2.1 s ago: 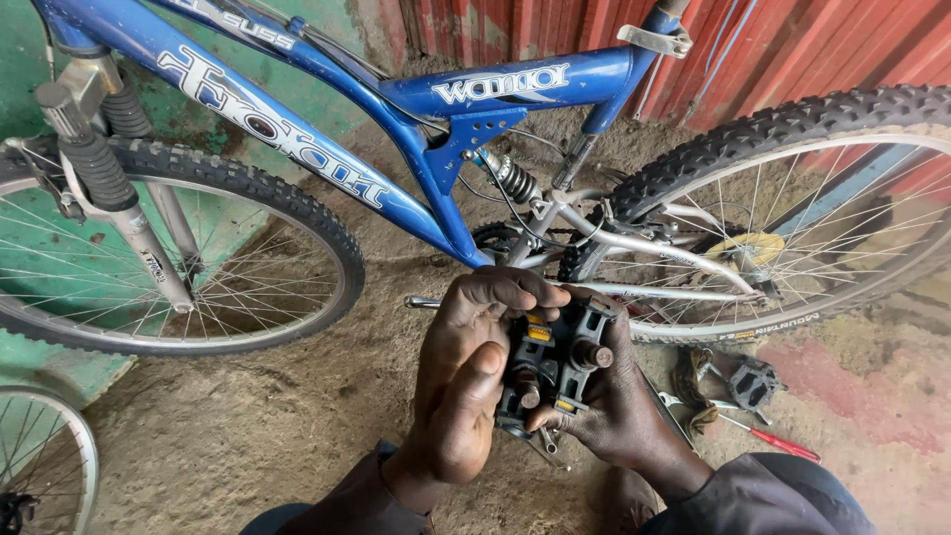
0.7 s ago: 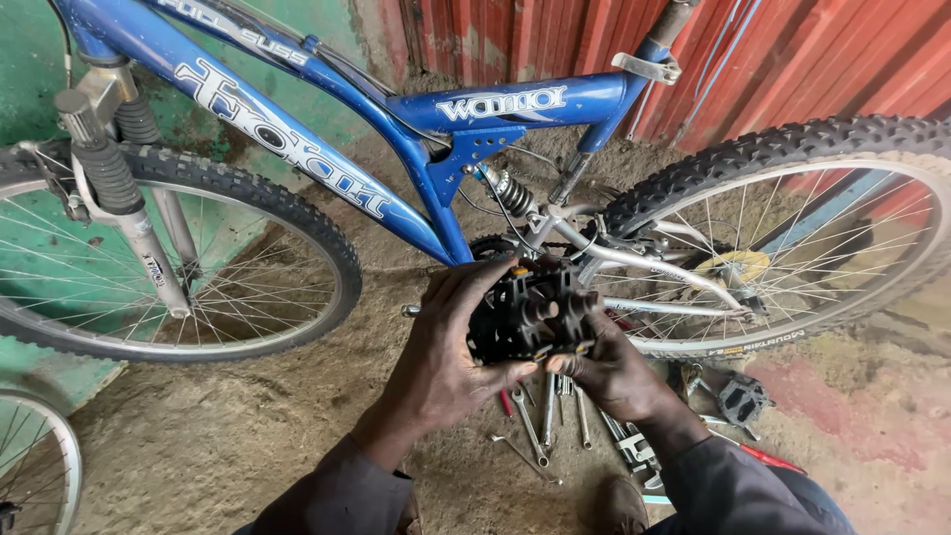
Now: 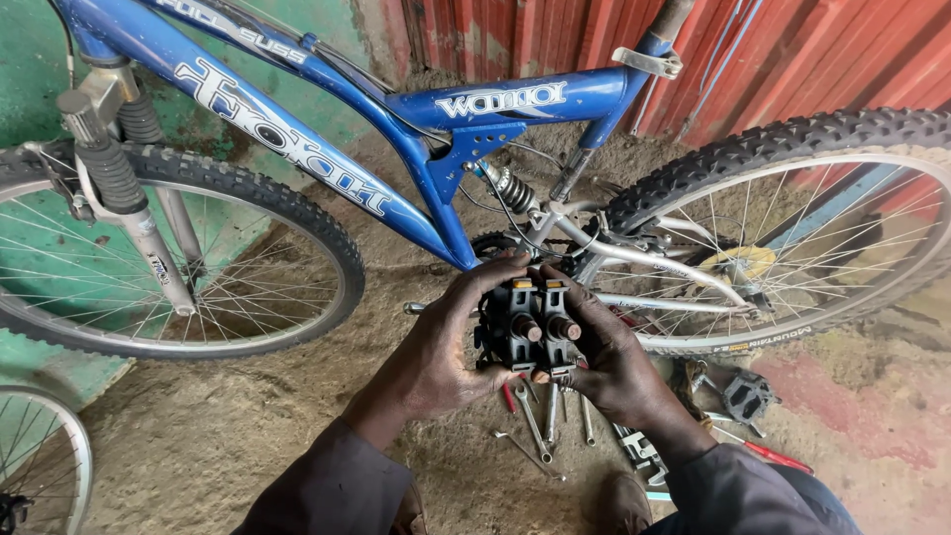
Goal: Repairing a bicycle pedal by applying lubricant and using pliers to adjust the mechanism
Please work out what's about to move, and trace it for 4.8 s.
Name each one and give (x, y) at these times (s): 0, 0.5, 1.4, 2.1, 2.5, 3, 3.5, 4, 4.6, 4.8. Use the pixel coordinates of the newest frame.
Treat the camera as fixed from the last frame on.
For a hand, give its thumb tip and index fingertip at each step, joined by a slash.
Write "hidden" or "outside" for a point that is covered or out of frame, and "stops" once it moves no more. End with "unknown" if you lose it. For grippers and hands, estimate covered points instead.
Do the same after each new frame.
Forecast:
black pedal with orange reflectors: (516, 324) (515, 327) (512, 329) (512, 324) (499, 329) (510, 348) (506, 345) (510, 367) (490, 323) (472, 316)
black pedal with orange reflectors: (557, 324) (557, 323) (547, 326) (545, 323) (530, 326) (537, 345) (526, 342) (532, 367) (512, 326) (495, 313)
black tie strap: hidden hidden hidden hidden hidden hidden hidden hidden (539, 329) (483, 378)
left hand: (513, 377)/(527, 270) (517, 384)/(530, 275) (518, 384)/(525, 276) (517, 376)/(521, 271) (534, 384)/(523, 285) (532, 397)/(525, 302) (515, 390)/(514, 303) (532, 416)/(540, 320) (523, 376)/(502, 303) (504, 289)/(482, 281)
right hand: (532, 376)/(550, 263) (534, 378)/(555, 272) (526, 386)/(548, 271) (533, 383)/(553, 284) (547, 408)/(552, 304) (551, 345)/(556, 341) (540, 351)/(539, 332) (524, 377)/(534, 354) (537, 333)/(548, 329) (505, 363)/(503, 382)

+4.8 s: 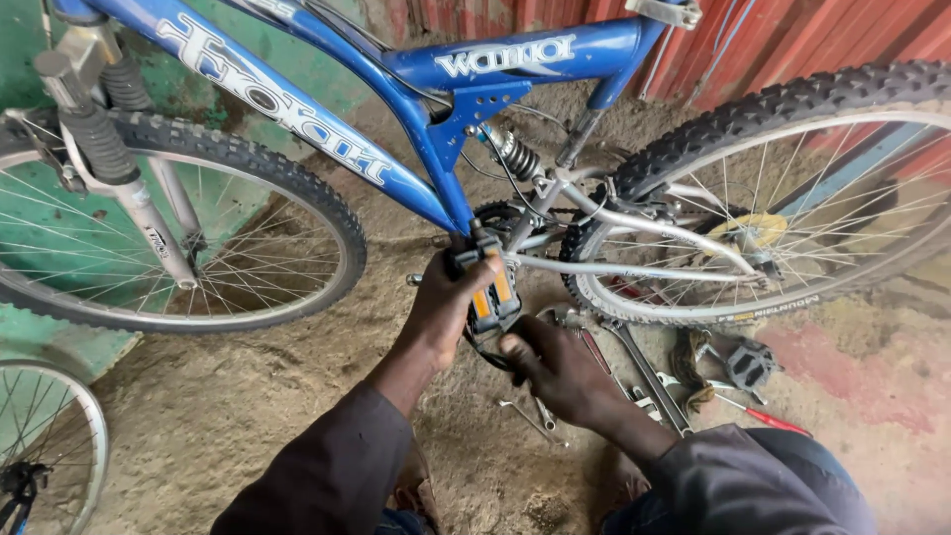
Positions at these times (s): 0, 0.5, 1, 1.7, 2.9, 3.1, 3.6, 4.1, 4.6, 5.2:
black pedal with orange reflectors: (475, 290) (461, 277) (462, 262) (507, 374) (494, 392) (484, 395) (494, 387) (507, 397) (497, 410) (498, 440)
black pedal with orange reflectors: (499, 287) (480, 269) (491, 264) (531, 373) (521, 388) (503, 390) (515, 384) (532, 393) (521, 411) (531, 449)
black tie strap: (487, 352) (494, 319) (481, 354) (526, 338) (512, 375) (512, 364) (510, 340) (522, 331) (531, 319) (562, 351)
left hand: (508, 262)/(485, 255) (473, 246)/(476, 263) (508, 257)/(460, 256) (520, 280)/(497, 272) (521, 357)/(520, 339) (502, 367)/(501, 344) (499, 346)/(504, 338) (511, 341)/(517, 324) (538, 366)/(538, 367) (552, 361)/(561, 388)
right hand: (509, 337)/(507, 356) (518, 341)/(514, 364) (494, 348)/(495, 325) (525, 311)/(533, 364) (502, 360)/(499, 389) (492, 358)/(492, 349) (534, 353)/(528, 352) (555, 341)/(532, 343) (538, 342)/(544, 356) (576, 289)/(566, 304)

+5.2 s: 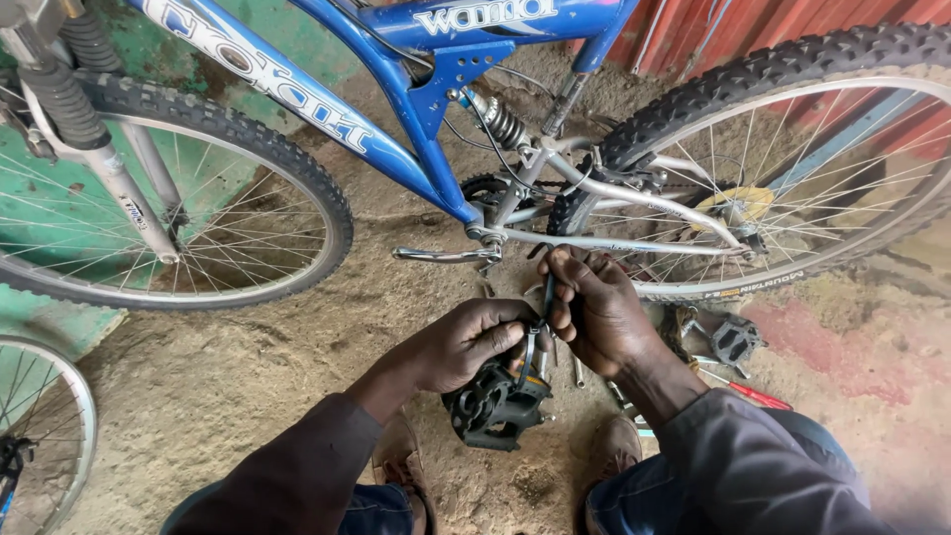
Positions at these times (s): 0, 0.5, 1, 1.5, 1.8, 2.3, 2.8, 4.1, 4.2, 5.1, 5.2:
black pedal with orange reflectors: (475, 401) (477, 415) (474, 414) (439, 385) (430, 354) (423, 364) (443, 397) (495, 345) (488, 365) (469, 366) (468, 367)
black pedal with orange reflectors: (508, 410) (508, 419) (505, 430) (548, 378) (568, 354) (444, 358) (496, 419) (510, 347) (507, 368) (506, 398) (505, 398)
black tie strap: (541, 315) (549, 335) (542, 328) (529, 327) (509, 314) (501, 326) (508, 335) (535, 271) (535, 260) (550, 280) (548, 276)
left hand: (530, 324)/(538, 351) (539, 339)/(551, 364) (530, 332)/(554, 348) (491, 313)/(511, 313) (460, 295)/(477, 292) (452, 283)/(479, 275) (500, 314)/(533, 319) (524, 279)/(514, 284) (522, 276)/(516, 292) (530, 274)/(527, 291) (528, 274)/(525, 289)
right hand: (557, 253)/(547, 269) (546, 260)/(545, 271) (549, 269)/(540, 232) (592, 234)/(558, 300) (532, 349)/(534, 325) (547, 389)/(529, 393) (523, 327)/(528, 311) (530, 310)/(536, 299) (537, 300)/(541, 291) stops

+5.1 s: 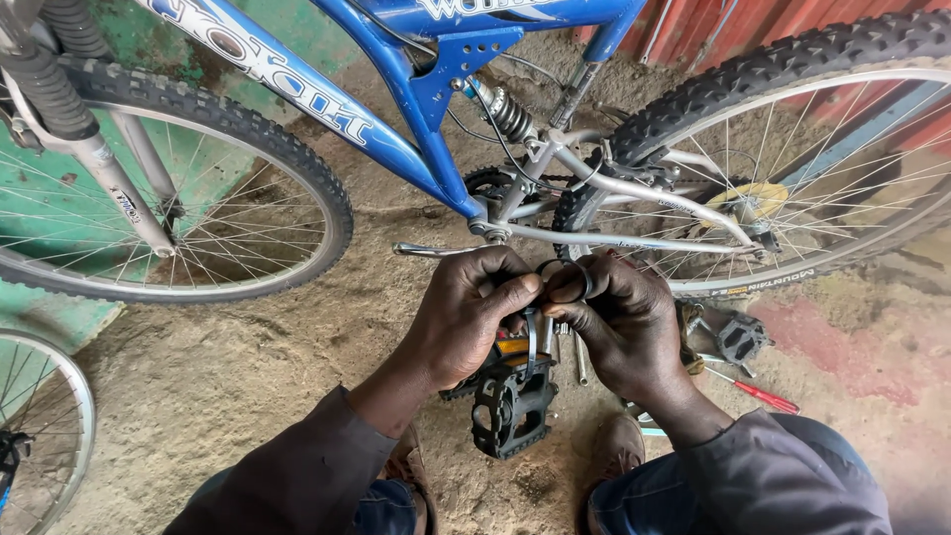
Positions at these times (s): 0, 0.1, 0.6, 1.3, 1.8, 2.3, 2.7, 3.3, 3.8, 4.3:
black pedal with orange reflectors: (475, 372) (474, 373) (474, 388) (468, 372) (488, 373) (490, 351) (483, 370) (491, 362) (494, 363) (525, 344)
black pedal with orange reflectors: (514, 406) (513, 406) (525, 416) (521, 388) (528, 374) (523, 339) (522, 364) (527, 353) (534, 355) (555, 339)
black tie strap: (562, 282) (559, 278) (554, 286) (547, 288) (547, 296) (545, 290) (549, 293) (547, 282) (554, 285) (555, 285)
left hand: (541, 276)/(537, 293) (537, 275)/(534, 292) (525, 287)/(527, 301) (535, 305)/(536, 297) (543, 301)/(539, 289) (529, 295)/(530, 283) (538, 306)/(536, 295) (527, 294)/(528, 284) stops
right hand: (545, 303)/(556, 302) (542, 300)/(554, 299) (534, 306)/(543, 300) (557, 299)/(566, 298) (546, 308)/(565, 301) (550, 298)/(557, 287) (549, 305)/(562, 294) (556, 285)/(551, 287) (566, 289)/(561, 281) (559, 287)/(559, 276)

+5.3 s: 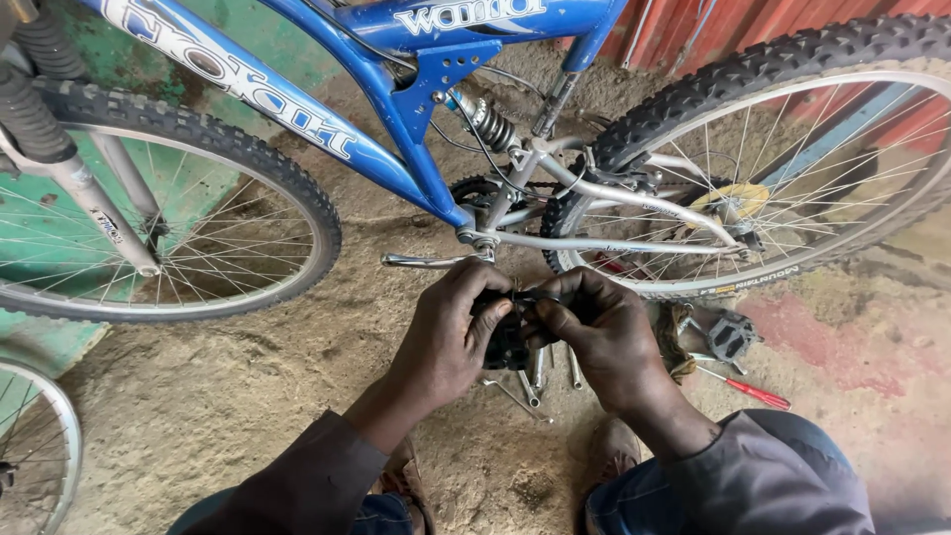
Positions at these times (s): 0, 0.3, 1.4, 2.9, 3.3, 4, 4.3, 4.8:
black pedal with orange reflectors: (496, 339) (478, 367) (481, 362) (483, 368) (510, 334) (505, 391) (455, 326) (463, 314)
black pedal with orange reflectors: (517, 339) (507, 371) (511, 365) (502, 370) (533, 333) (519, 384) (512, 375) (501, 359)
black tie strap: (523, 297) (528, 293) (548, 287) (527, 293) (552, 308) (570, 332) hidden hidden
left hand: (506, 295)/(509, 290) (497, 287)/(509, 288) (522, 279)/(525, 281) (514, 283)/(527, 299) (463, 252)/(484, 275) (533, 392)/(488, 338) (452, 312)/(438, 305) (438, 273)/(448, 270)
right hand: (537, 303)/(541, 298) (529, 311)/(530, 300) (525, 308)/(533, 282) (510, 308)/(512, 314) (577, 266)/(570, 270) (615, 254)/(603, 266) (588, 295)/(584, 284) (505, 321)/(508, 289)

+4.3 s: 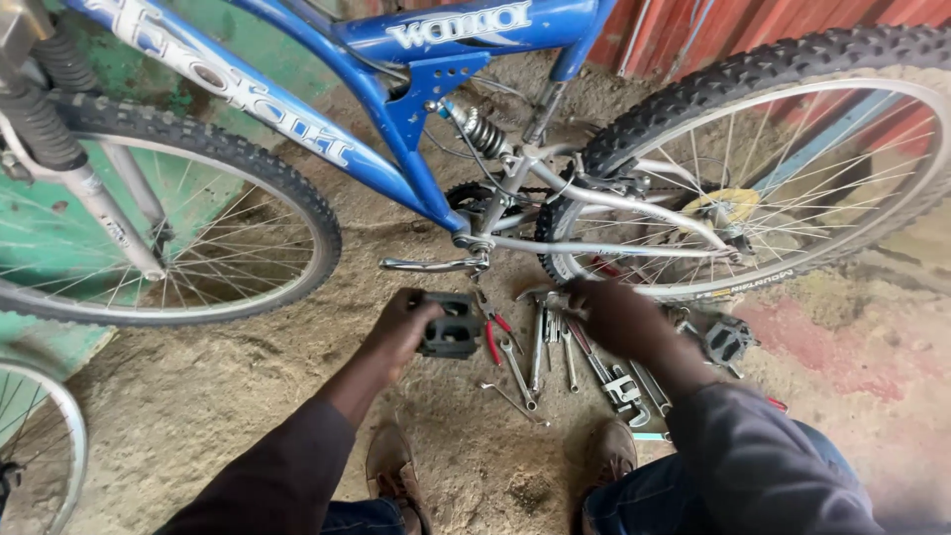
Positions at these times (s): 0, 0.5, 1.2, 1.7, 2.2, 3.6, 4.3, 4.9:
black pedal with orange reflectors: (449, 325) (452, 311) (455, 307) (514, 252) (562, 283) (555, 275) (433, 292) (388, 255)
black pedal with orange reflectors: (503, 372) (491, 356) (470, 328) (556, 248) (589, 302) (716, 429) hidden hidden
yellow oil bottle with red cap: hidden hidden hidden hidden hidden (717, 312) (513, 234) (494, 271)
left hand: (445, 312)/(432, 305) (429, 272)/(440, 270) (474, 299)/(463, 285) (531, 233)/(515, 204) (591, 313)/(546, 260) (589, 263)/(573, 271) (451, 261)/(452, 252) (426, 244)/(413, 253)
right hand: (575, 293)/(572, 284) (490, 316)/(493, 286) (501, 292)/(512, 344) (532, 235)/(551, 214) (581, 269)/(579, 274) (744, 337)/(772, 312) (500, 255)/(524, 203) (495, 307)/(504, 246)

